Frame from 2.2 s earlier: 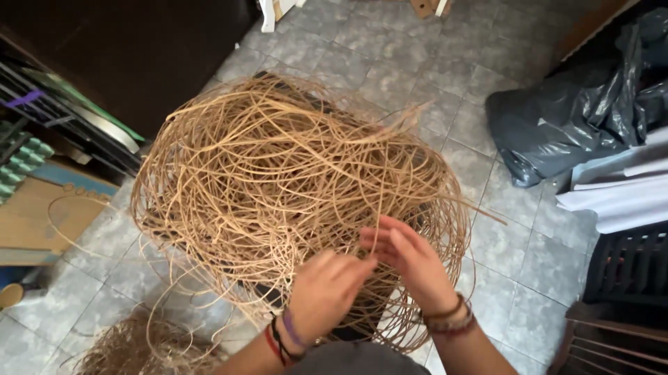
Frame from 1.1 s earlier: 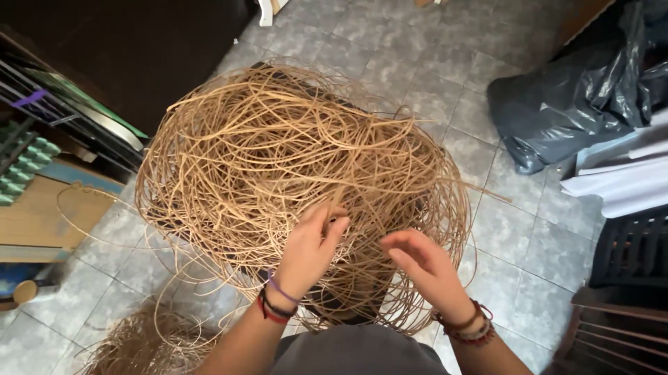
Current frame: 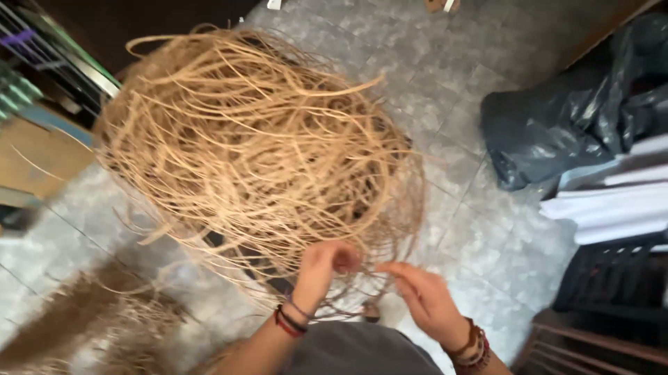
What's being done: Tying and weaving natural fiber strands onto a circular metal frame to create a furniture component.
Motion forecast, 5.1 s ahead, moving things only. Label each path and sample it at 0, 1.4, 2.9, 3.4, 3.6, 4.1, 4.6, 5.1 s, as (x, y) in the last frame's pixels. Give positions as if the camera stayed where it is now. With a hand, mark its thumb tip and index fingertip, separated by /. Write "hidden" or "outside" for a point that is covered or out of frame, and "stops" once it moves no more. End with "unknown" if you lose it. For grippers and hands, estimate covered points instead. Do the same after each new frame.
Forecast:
tan fiber strand: (367, 271) (420, 310) (427, 290) (411, 291) (421, 294) (425, 278) (422, 272) (411, 303)
left hand: (339, 247)/(357, 259) (404, 330)/(398, 336) (380, 269)/(394, 276) (419, 324)/(405, 324) (429, 317)/(420, 315) (431, 297)/(432, 318) (387, 259)/(396, 255) (422, 325)/(426, 317)
right hand: (398, 281)/(379, 267) (441, 277)/(412, 284) (452, 313)/(447, 313) (428, 271)/(408, 265) (429, 266)/(424, 285) (455, 260)/(437, 263) (433, 287)/(435, 299) (401, 278)/(401, 295)

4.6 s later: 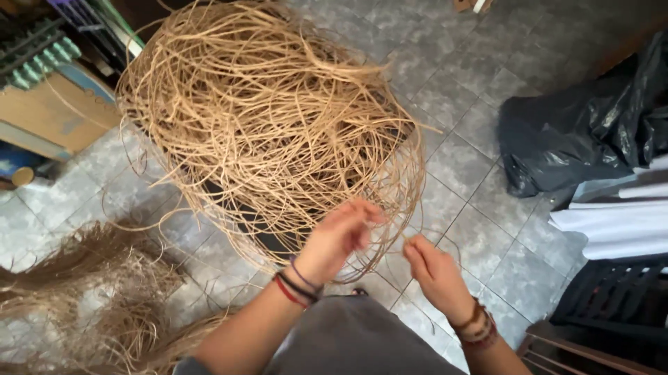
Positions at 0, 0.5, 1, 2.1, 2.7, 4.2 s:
tan fiber strand: (399, 231) (384, 258) (319, 315) outside outside outside
left hand: (365, 213)/(375, 211) (392, 282)/(399, 278) (287, 319)/(307, 277) outside outside outside
right hand: (408, 249)/(409, 261) (374, 229)/(374, 246) (338, 310)/(328, 313) outside outside outside

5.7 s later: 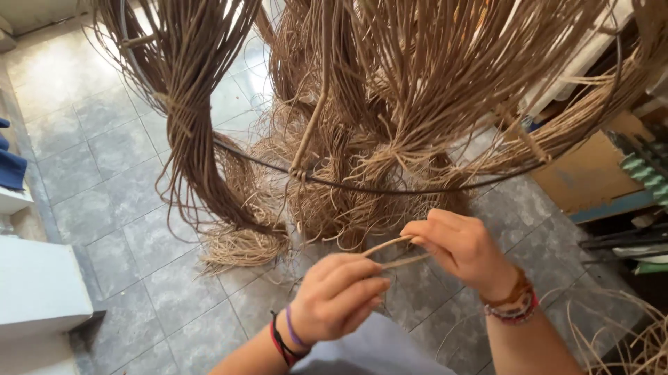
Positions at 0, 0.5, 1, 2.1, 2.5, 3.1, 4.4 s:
tan fiber strand: (388, 244) (386, 169) (399, 211) (402, 210) (419, 225) (410, 222) (398, 225)
left hand: (377, 300)/(385, 282) (396, 250)/(366, 180) (375, 217)/(377, 216) (408, 239)/(403, 219) (357, 285)/(343, 291) (372, 232)/(378, 230) (381, 255)/(370, 248)
right hand: (418, 241)/(404, 229) (400, 171)/(402, 161) (417, 226)/(434, 203) (411, 233)/(406, 241) (422, 230)/(416, 244) (421, 230)/(415, 239) (398, 238)/(394, 245)

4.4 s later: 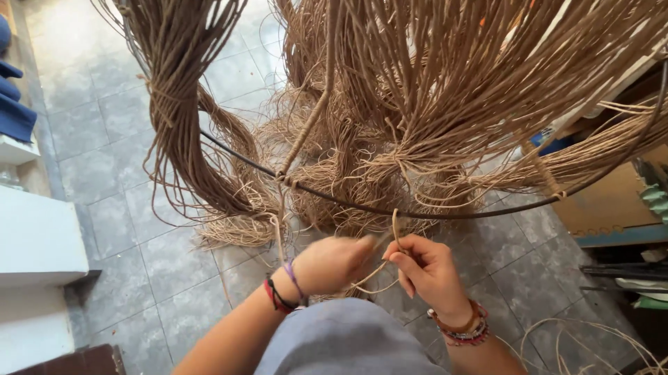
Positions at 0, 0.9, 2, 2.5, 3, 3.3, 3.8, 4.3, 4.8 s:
tan fiber strand: (395, 237) (364, 239) (360, 219) (365, 213) (362, 215) (328, 201) (297, 176) (290, 181) (293, 187)
circular metal frame with fibers: (381, 213) (381, 213) (381, 213) (381, 213) (386, 215) (379, 207) (370, 204) (364, 210) (350, 209)
left hand: (373, 265)/(362, 256) (342, 200)/(350, 236) (337, 292)/(365, 297) (361, 214)/(382, 223) (355, 215)/(372, 219) (333, 218)/(339, 203) (315, 198)/(306, 156) (308, 199)/(300, 195) (329, 265)/(343, 264)
right hand: (393, 252)/(387, 259) (382, 242)/(378, 242) (353, 233)/(338, 245) (388, 253)/(393, 231) (382, 218)/(386, 214) (332, 200)/(336, 196) (305, 186)/(315, 184) (294, 187)/(299, 174) (346, 267)/(356, 233)

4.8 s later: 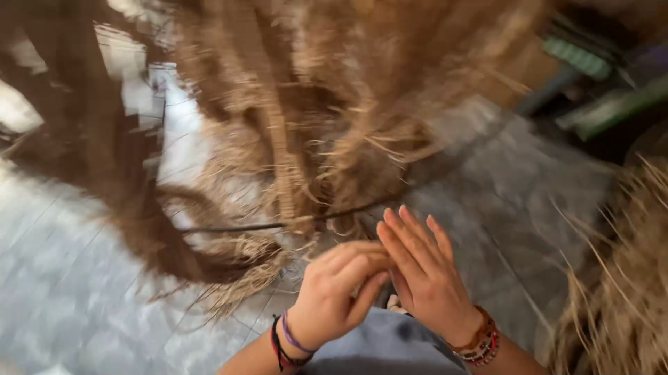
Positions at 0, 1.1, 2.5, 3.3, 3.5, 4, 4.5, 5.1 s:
left hand: (385, 273)/(394, 264) outside outside outside outside outside outside outside
right hand: (389, 261)/(381, 227) outside outside outside outside outside outside outside

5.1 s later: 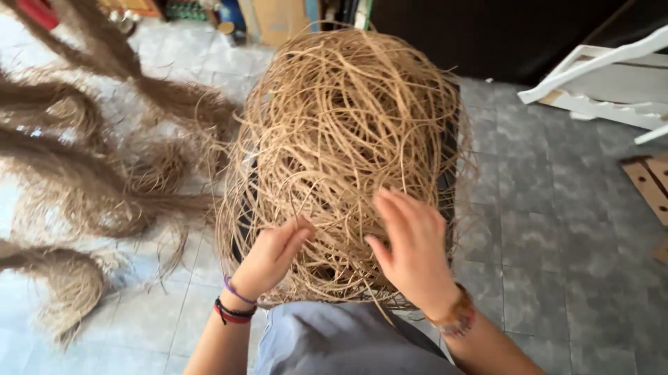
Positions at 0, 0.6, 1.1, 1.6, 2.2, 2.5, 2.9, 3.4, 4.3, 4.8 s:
tan fiber strand: (311, 224) (330, 213) (297, 224) (209, 264) (139, 289) (125, 316) (100, 246) (100, 216) outside outside
left hand: (308, 232)/(315, 235) (324, 236)/(320, 188) (278, 247)/(280, 250) (193, 289)/(198, 288) (101, 295)/(130, 294) (100, 316)/(114, 330) (107, 264)/(114, 280) (57, 229)/(82, 239) outside outside
right hand: (369, 234)/(373, 198) (332, 232)/(335, 232) (336, 215)/(341, 212) (235, 220)/(217, 252) (138, 319)/(138, 339) (185, 234)/(160, 243) (114, 249)/(105, 236) (124, 274)/(122, 275) outside outside

